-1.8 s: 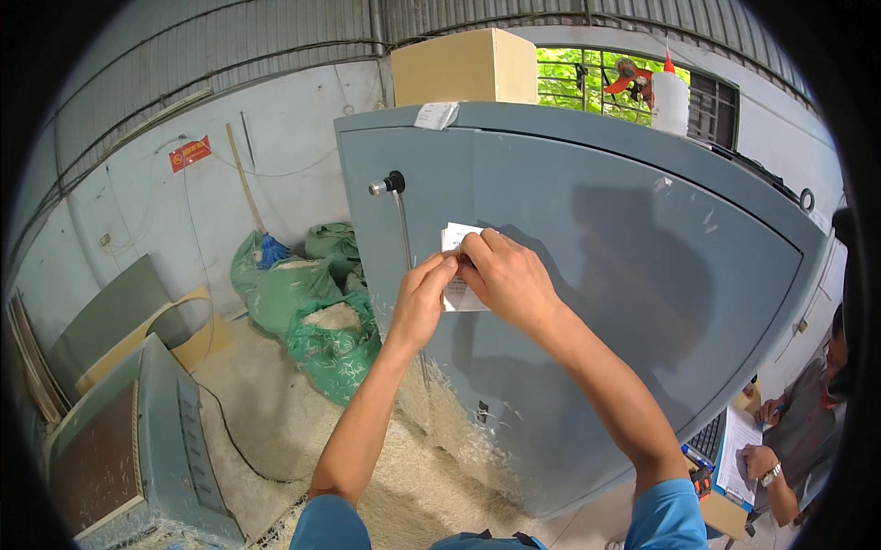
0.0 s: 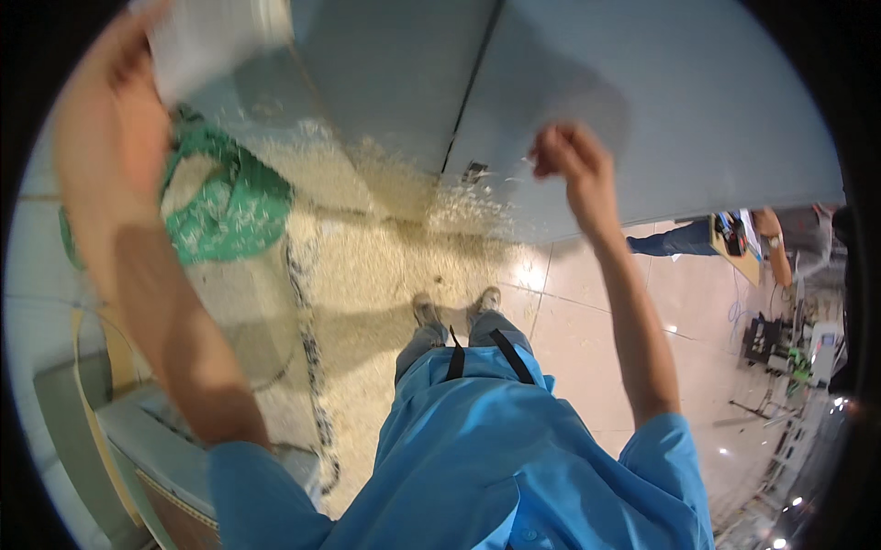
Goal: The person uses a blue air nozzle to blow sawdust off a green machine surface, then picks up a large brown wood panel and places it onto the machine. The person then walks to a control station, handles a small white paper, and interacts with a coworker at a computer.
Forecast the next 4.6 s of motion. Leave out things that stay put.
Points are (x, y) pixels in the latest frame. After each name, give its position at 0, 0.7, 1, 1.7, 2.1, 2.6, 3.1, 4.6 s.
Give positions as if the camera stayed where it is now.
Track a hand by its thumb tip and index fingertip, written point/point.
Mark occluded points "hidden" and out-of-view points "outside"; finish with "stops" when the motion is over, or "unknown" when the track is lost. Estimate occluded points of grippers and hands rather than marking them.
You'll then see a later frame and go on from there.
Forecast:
small white paper stack: (220, 41) (437, 373) (433, 348) (474, 287) (459, 122) hidden hidden hidden
black binder clip: hidden (418, 285) (422, 284) (459, 247) (590, 122) hidden hidden hidden
left hand: (177, 7)/outside (427, 375)/(424, 369) (425, 347)/(423, 345) (464, 272)/(465, 260) (452, 94)/(445, 68) unknown
right hand: (551, 136)/(538, 138) (420, 291)/(423, 283) (420, 287)/(422, 286) (493, 271)/(471, 235) (610, 137)/(586, 104) unknown

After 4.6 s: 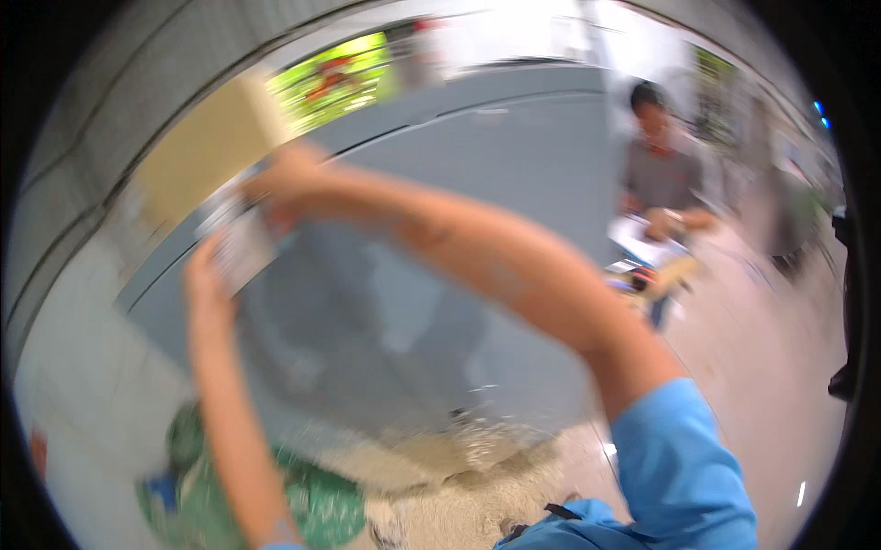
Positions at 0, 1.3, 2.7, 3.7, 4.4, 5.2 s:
left hand: (218, 232)/(235, 229) (734, 460)/(729, 461) (837, 367)/(833, 373) unknown
right hand: (246, 202)/(264, 201) (742, 458)/(735, 466) unknown

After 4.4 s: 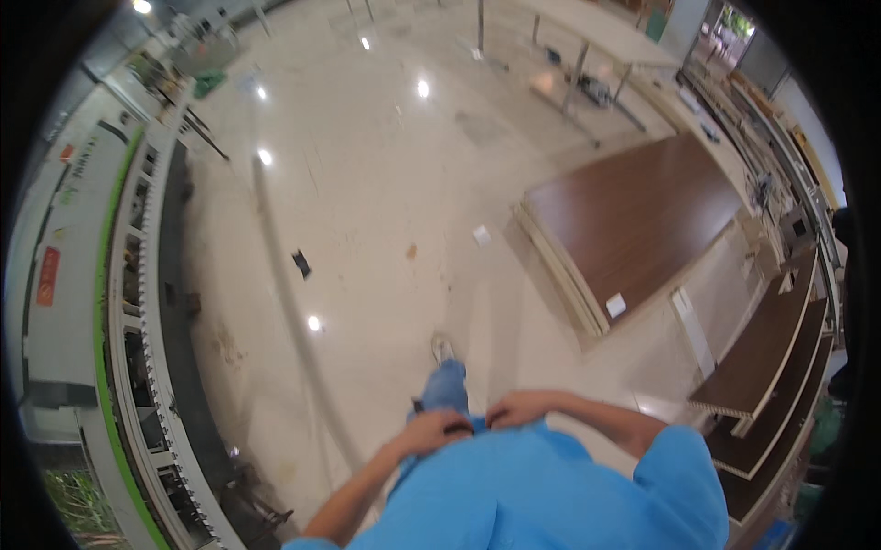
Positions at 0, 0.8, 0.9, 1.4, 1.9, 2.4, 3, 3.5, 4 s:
black pouch with strap: hidden hidden hidden hidden outside (441, 14) (472, 26) outside outside
left hand: (470, 436)/(473, 428) (410, 128)/(413, 134) (407, 112)/(410, 120) (397, 47)/(399, 53) (361, 35)/(361, 35) (382, 24)/(380, 24) (419, 22)/(415, 22) (456, 17)/(451, 17) outside
right hand: (493, 435)/(487, 429) (418, 125)/(420, 136) (414, 109)/(415, 120) (404, 37)/(405, 45) outside (416, 5)/(418, 14) (445, 13)/(449, 26) outside outside

